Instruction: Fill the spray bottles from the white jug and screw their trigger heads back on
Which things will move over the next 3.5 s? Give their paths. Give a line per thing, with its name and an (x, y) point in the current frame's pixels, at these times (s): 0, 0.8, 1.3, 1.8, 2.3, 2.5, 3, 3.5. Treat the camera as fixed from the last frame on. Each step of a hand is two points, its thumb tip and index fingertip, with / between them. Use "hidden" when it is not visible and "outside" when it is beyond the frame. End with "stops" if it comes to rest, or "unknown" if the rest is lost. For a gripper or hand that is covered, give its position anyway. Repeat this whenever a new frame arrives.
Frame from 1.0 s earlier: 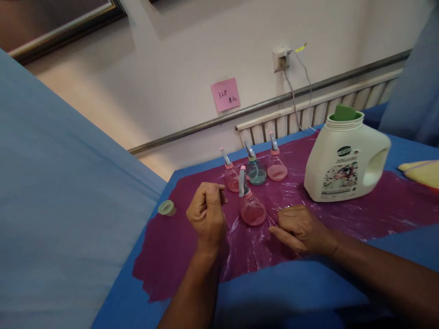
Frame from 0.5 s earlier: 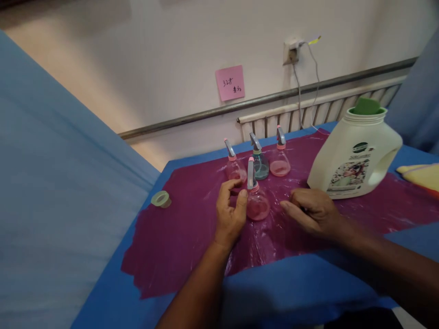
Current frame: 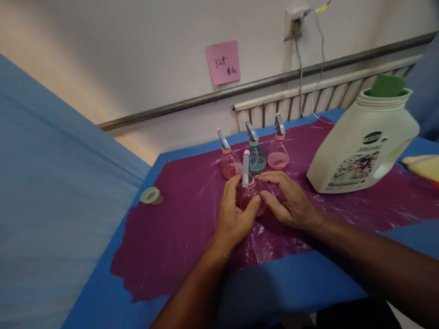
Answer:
clear pink spray bottle: (251, 198) (255, 198) (258, 199) (258, 201) (264, 200) stops
grey and pink trigger head: (247, 169) (246, 171) (254, 170) (258, 172) (263, 174) (263, 176) stops
left hand: (256, 197)/(245, 176) (253, 197)/(253, 181) (270, 206)/(258, 178) (273, 209)/(255, 184) (279, 213)/(259, 188) (278, 213)/(260, 190) (278, 214)/(260, 186) (280, 213)/(266, 185)
right hand: (263, 193)/(258, 181) (259, 197)/(252, 183) (264, 197)/(260, 184) (262, 199)/(261, 182) (258, 193)/(268, 179) (258, 194)/(267, 175) (260, 197)/(264, 168) (260, 194)/(267, 164)

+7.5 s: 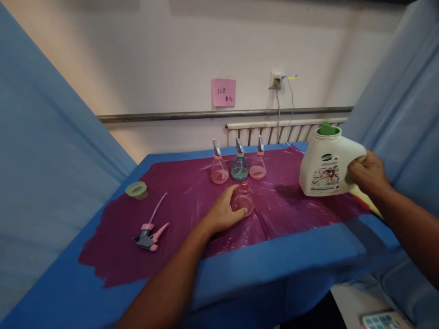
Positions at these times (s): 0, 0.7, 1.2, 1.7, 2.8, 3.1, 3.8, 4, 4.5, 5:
clear pink spray bottle: (243, 200) (244, 200) (243, 200) (237, 207) (206, 178) (206, 177) stops
white jug with green spout: (329, 164) (302, 170) (283, 174) (280, 174) (272, 179) (272, 179) (270, 180) stops
left hand: (246, 212)/(240, 186) (247, 213)/(243, 188) (249, 213)/(242, 186) (242, 218)/(235, 194) (209, 191)/(202, 166) (208, 191)/(204, 165) (199, 194)/(205, 167) (196, 192)/(204, 166) (194, 189)/(204, 165) (193, 186)/(205, 165)

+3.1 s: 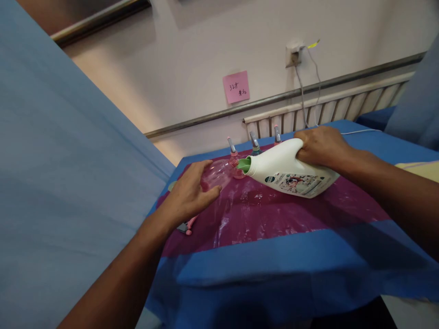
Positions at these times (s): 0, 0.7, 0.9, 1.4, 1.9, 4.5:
left hand: (219, 187)/(215, 163) (212, 189)/(216, 165) (209, 188)/(215, 164) (207, 185)/(215, 164) (206, 183)/(216, 163) (206, 176)/(221, 161)
right hand: (295, 149)/(297, 148) (288, 153)/(292, 151) (289, 152)/(291, 151) (288, 152)/(289, 150) (288, 151)/(289, 149) (285, 153)/(287, 151)

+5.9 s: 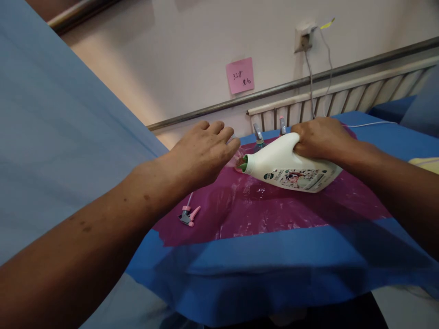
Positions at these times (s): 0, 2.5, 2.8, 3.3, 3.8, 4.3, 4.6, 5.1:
clear pink spray bottle: (233, 159) (231, 178) (231, 180) (231, 184) (236, 185) (239, 188) stops
grey and pink trigger head: (188, 217) hidden (180, 165) (212, 149) (237, 164) (244, 162) stops
white jug with green spout: (292, 165) (328, 159) stops
left hand: (216, 158)/(233, 152) (236, 188)/(223, 171) unknown

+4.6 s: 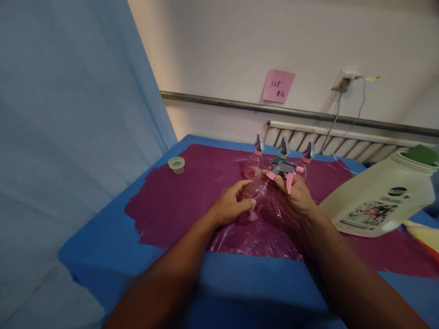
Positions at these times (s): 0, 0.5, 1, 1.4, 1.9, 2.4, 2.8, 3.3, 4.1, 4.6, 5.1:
grey and pink trigger head: (283, 169) (282, 170) (278, 171) (274, 177) (271, 174) (269, 177) (270, 176) (265, 172) (265, 171) (264, 171) (272, 159)
left hand: (257, 204)/(256, 185) (257, 201)/(258, 187) (258, 209)/(256, 172) (259, 215)/(263, 176) (255, 212)/(261, 175) (255, 215)/(264, 177) (254, 213)/(262, 176) (256, 213)/(263, 175) (254, 212)/(262, 175) (255, 210)/(258, 174) (250, 196)/(245, 172)
right hand: (274, 176)/(269, 172) (273, 177)/(268, 177) (264, 183)/(268, 178) (257, 188)/(266, 178) (266, 180)/(271, 180) (258, 187)/(270, 178) (270, 180)/(273, 177) (260, 183)/(273, 169) (267, 183)/(266, 166) (264, 183)/(267, 167) (269, 167)/(274, 162)

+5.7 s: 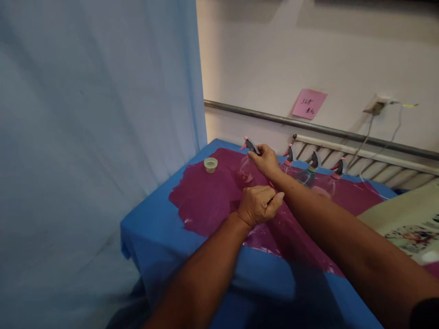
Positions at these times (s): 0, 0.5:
right hand: (248, 153)/(252, 152) (280, 145)/(286, 135)

